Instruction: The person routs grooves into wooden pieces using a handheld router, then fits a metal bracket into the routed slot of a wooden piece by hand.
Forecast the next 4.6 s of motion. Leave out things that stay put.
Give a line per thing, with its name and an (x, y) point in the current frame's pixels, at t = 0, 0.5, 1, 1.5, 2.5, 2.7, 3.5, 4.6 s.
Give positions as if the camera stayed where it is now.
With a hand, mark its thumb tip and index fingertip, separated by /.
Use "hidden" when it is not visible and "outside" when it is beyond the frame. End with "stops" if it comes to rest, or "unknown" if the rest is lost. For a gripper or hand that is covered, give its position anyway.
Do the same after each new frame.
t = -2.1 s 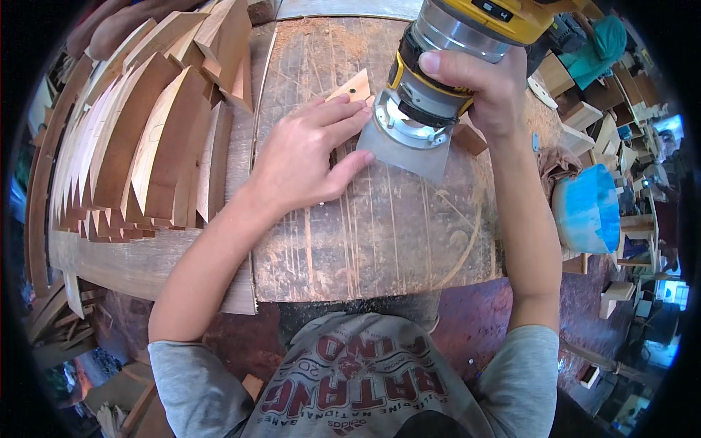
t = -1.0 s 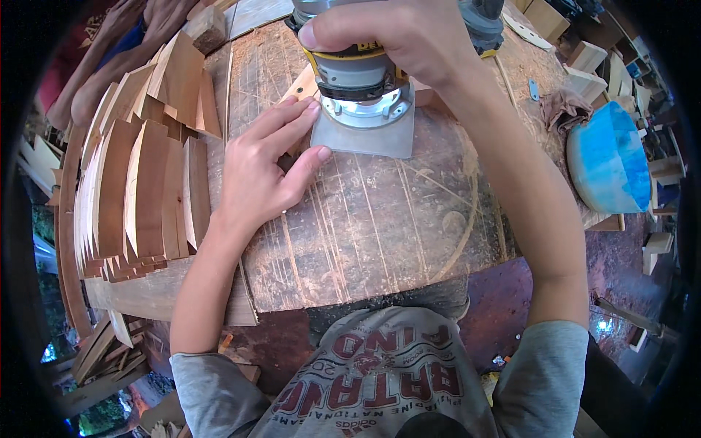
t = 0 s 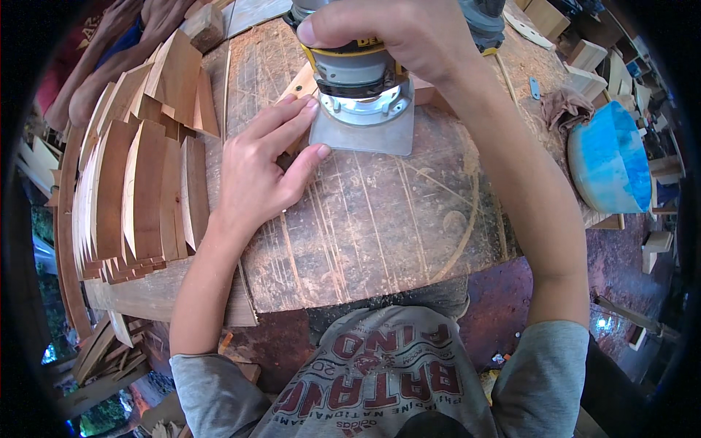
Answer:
yellow and black DeWalt trim router: (355, 44) (356, 24) outside hidden outside (571, 2) hidden hidden
pinkish mitred wooden piece with routed slot: (425, 95) (428, 93) (383, 94) (337, 99) stops
left hand: (322, 143)/(313, 104) (324, 144)/(314, 103) (269, 99)/(230, 16) unknown
right hand: (300, 38)/(305, 20) (306, 29)/outside (369, 11)/outside (426, 31)/outside (499, 29)/outside (497, 19)/outside unknown

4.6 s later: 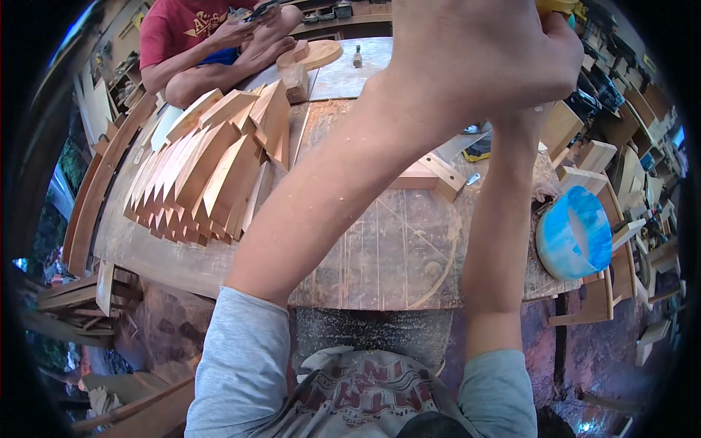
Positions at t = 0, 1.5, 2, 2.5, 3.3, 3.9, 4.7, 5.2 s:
yellow and black DeWalt trim router: (548, 11) (522, 46) (512, 54) (499, 56) (464, 47) (472, 52) (467, 50) (431, 99)
pinkish mitred wooden piece with routed slot: (411, 177) (403, 176) (395, 176) (394, 177) (394, 176) (391, 176) (391, 176) (367, 182)
left hand: (564, 26)/(561, 37) (381, 185)/(383, 157) (377, 187)/(374, 153) (377, 189)/(364, 167) (378, 187)/(368, 162) (371, 186)/(372, 164) (370, 187)/(369, 171) (349, 177)/(350, 149)
right hand: (470, 4)/outside (504, 31)/(515, 8) (495, 33)/(514, 3) (489, 35)/(502, 4) (459, 41)/(459, 22) (468, 36)/(449, 35) (460, 34)/(445, 34) (401, 119)/(407, 80)

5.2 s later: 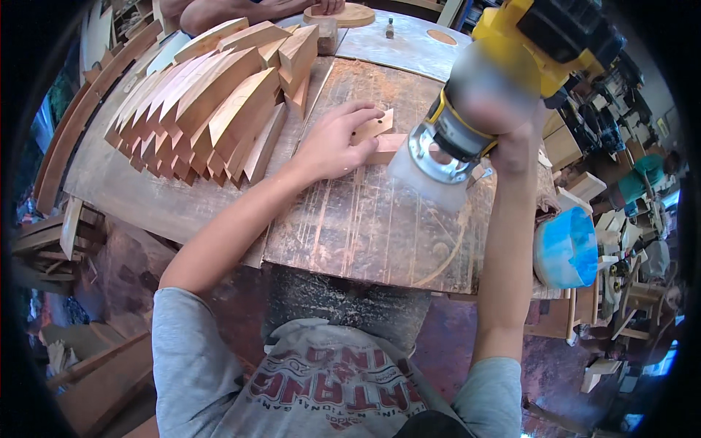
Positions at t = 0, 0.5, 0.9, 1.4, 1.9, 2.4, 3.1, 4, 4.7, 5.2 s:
yellow and black DeWalt trim router: (498, 88) (466, 93) (459, 92) (453, 90) (451, 96) (454, 95) (448, 91) (436, 93) (432, 87) (434, 88)
left hand: (371, 138)/(377, 111) (371, 157)/(378, 137) (371, 153)/(377, 135) (372, 153)/(378, 134) (380, 149)/(371, 141) (382, 148)/(371, 140) (380, 147)/(373, 137) (365, 151)/(364, 142) stops
right hand: (468, 94)/(477, 62) (430, 109)/(444, 75) (428, 107)/(442, 74) (425, 107)/(436, 78) (432, 108)/(438, 78) (431, 103)/(436, 78) (427, 106)/(433, 78) (418, 97)/(425, 62) (415, 95)/(417, 57) (418, 94)/(423, 54)

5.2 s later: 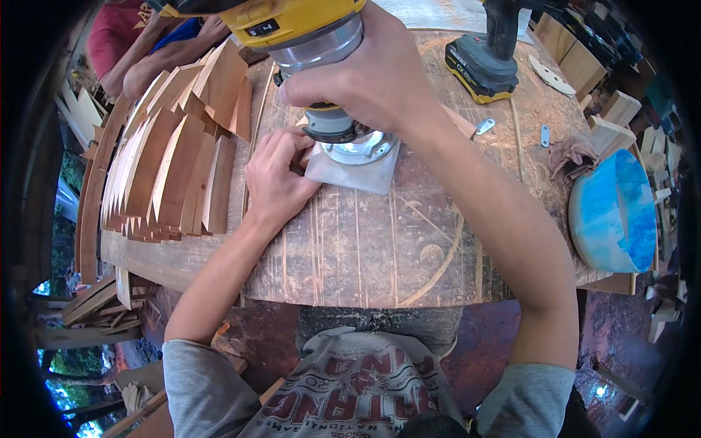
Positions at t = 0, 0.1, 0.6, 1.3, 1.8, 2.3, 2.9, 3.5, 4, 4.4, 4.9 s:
yellow and black DeWalt trim router: (321, 55) (323, 58) (298, 58) outside hidden hidden hidden hidden hidden hidden outside
pinkish mitred wooden piece with routed slot: hidden hidden (323, 145) (355, 136) stops
left hand: (319, 158)/(306, 145) (319, 158)/(306, 145) (331, 147)/(309, 127) (319, 156)/(309, 115) unknown
right hand: (286, 80)/(291, 21) (287, 82)/(294, 25) (307, 83)/(314, 45) unknown

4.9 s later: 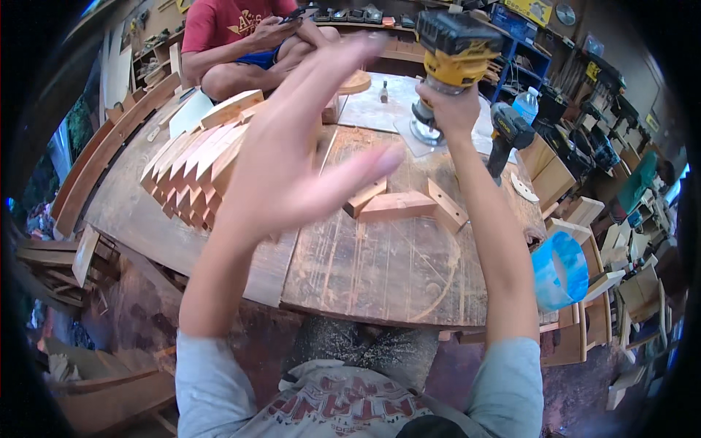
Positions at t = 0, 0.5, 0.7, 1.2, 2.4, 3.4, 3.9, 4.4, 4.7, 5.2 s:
yellow and black DeWalt trim router: (447, 82) (449, 111) (443, 115) stops
left hand: (380, 161)/(376, 59) (320, 347)/(325, 338) (326, 337)/(325, 326) (302, 313)/(300, 302) (347, 245)/(359, 212) (350, 249)/(366, 210) (350, 252)/(364, 212) stops
right hand: (416, 84)/(453, 71) (428, 113)/(462, 107) (428, 117)/(454, 112) (414, 193)/(399, 183) (428, 195)/(418, 176) (427, 217)/(424, 189) (430, 220)/(433, 183) (430, 221)/(435, 182) (431, 222)/(434, 182) (438, 222)/(437, 194)

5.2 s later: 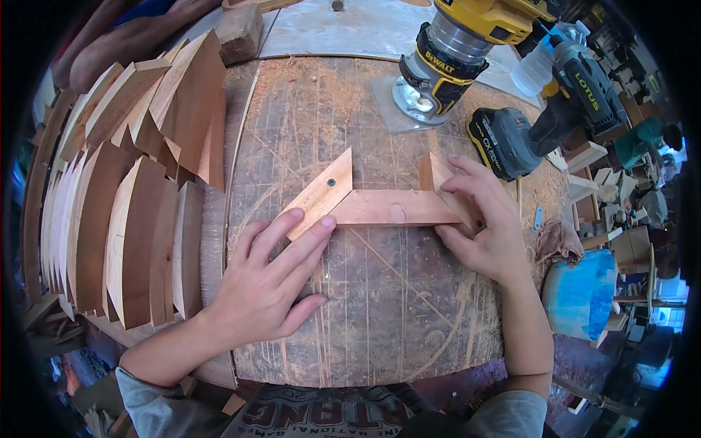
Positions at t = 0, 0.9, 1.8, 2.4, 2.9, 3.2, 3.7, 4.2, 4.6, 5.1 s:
yellow and black DeWalt trim router: (458, 46) (458, 46) (458, 46) (458, 46) (466, 25) (496, 15) (555, 250) (493, 225) (492, 224) (511, 244)
pinkish mitred wooden piece with routed slot: (394, 208) (379, 218) (390, 212) (361, 252) stops
left hand: (315, 301)/(317, 237) (318, 301)/(324, 233) (314, 300)/(327, 234) (320, 299)/(331, 233) (329, 291)/(333, 230) (336, 293)/(336, 233) (294, 268)/(324, 240) (289, 268)/(314, 253) (365, 200)/(358, 87) (520, 261)/(553, 49)
right hand: (445, 224)/(448, 184) (446, 221)/(449, 188) (443, 221)/(455, 208) (453, 197)/(465, 150) (424, 19)/(472, 16) (454, 3)/(492, 2) (488, 227)/(522, 139) (427, 214)/(458, 115) (431, 212)/(457, 114) (435, 210)/(462, 103)

